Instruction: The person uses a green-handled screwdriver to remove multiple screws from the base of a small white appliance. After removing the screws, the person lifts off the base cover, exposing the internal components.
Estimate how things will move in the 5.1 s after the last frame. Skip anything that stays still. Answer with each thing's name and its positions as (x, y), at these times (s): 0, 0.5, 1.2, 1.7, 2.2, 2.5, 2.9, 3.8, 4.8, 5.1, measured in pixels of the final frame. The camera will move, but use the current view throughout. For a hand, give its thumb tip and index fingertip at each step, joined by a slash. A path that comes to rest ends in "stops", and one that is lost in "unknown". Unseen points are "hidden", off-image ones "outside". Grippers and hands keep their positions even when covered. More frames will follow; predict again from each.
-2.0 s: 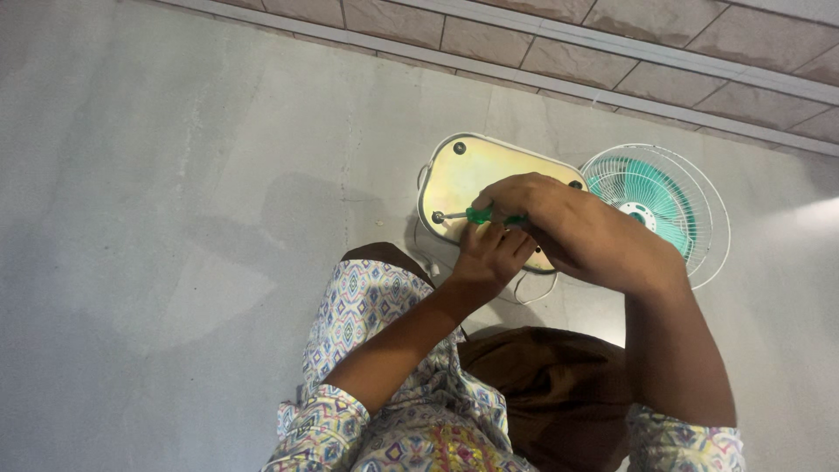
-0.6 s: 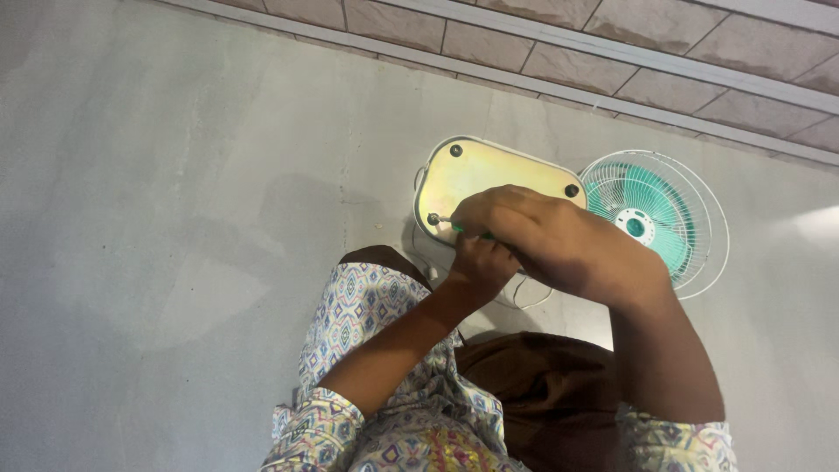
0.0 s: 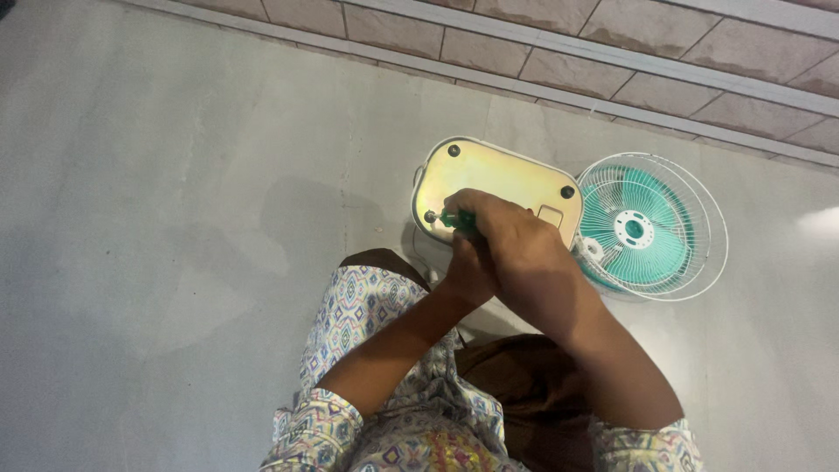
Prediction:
green-handled screwdriver: (454, 220) (519, 158) (508, 145) (500, 140) (491, 132) (492, 132) (498, 135) (490, 147) (499, 141) (493, 140)
white table fan body with metal base plate: (496, 202) (497, 213) (498, 217) stops
left hand: (519, 252)/(515, 227) (524, 255)/(540, 230) (522, 258)/(541, 235) stops
right hand: (460, 245)/(455, 207) (545, 168)/(555, 130) (522, 150)/(541, 116) (505, 142)/(529, 104) (490, 135)/(512, 96) (498, 133)/(513, 96) (478, 136)/(518, 122) (500, 158)/(500, 124) (518, 144)/(504, 92) (500, 151)/(499, 115)

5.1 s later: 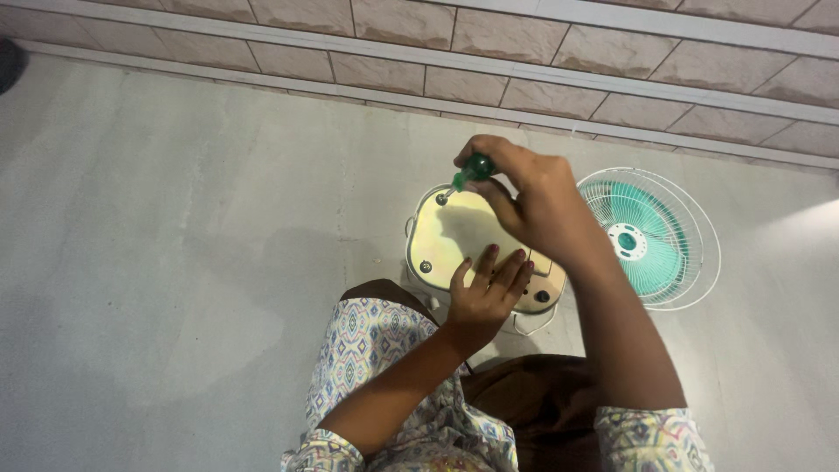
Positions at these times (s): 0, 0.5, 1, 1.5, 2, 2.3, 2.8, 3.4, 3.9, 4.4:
green-handled screwdriver: (465, 176) (470, 181) (626, 231) (579, 293) (551, 294) (536, 294) (512, 295) (515, 316) (508, 308) (509, 306)
white table fan body with metal base plate: (486, 248) (484, 247) (477, 258) (471, 274) (447, 291) (454, 295) (454, 299) (465, 311) (467, 284) (472, 256)
left hand: (517, 285)/(527, 262) (512, 294)/(514, 274) (495, 291)/(516, 272) (467, 309)/(505, 284) (467, 335)/(489, 315) (477, 341)/(493, 323) (476, 372)/(446, 297) (420, 305)/(367, 293) (425, 222)/(421, 223) (432, 195)/(434, 201)
right hand: (473, 185)/(467, 153) (457, 188)/(470, 162) (691, 246)/(707, 229) (592, 253)/(587, 256) (484, 277)/(482, 272) (489, 261)/(484, 271) (484, 265)/(482, 273) (477, 273)/(481, 284) (477, 268)/(482, 282) (488, 266)/(483, 271)

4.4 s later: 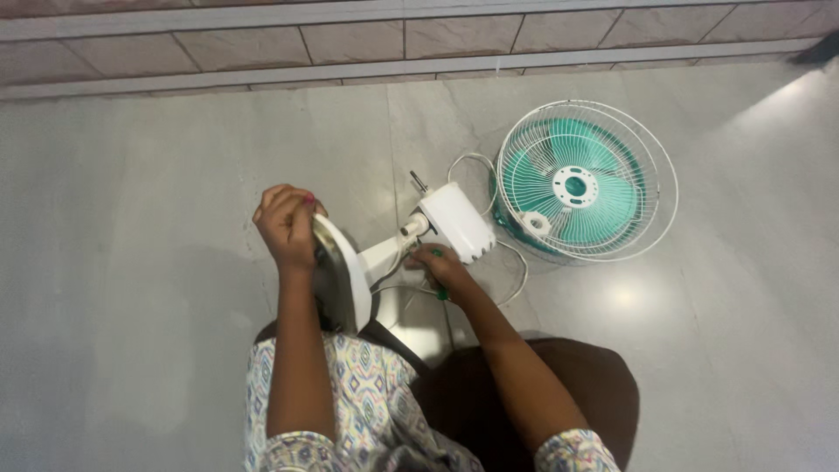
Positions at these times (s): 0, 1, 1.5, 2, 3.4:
green-handled screwdriver: (442, 291) (537, 296) (539, 291) (541, 282) (533, 311)
white table fan body with metal base plate: (376, 258) (367, 250) (368, 240) (377, 223) (379, 230)
left hand: (309, 201)/(316, 206) (287, 230)/(285, 230) (312, 233)/(265, 206) (341, 244)/(296, 218) (330, 243)/(294, 240)
right hand: (414, 250)/(412, 254) (486, 276)/(509, 267) (501, 274)/(506, 261) (499, 263)/(503, 251) (459, 230)/(471, 223)

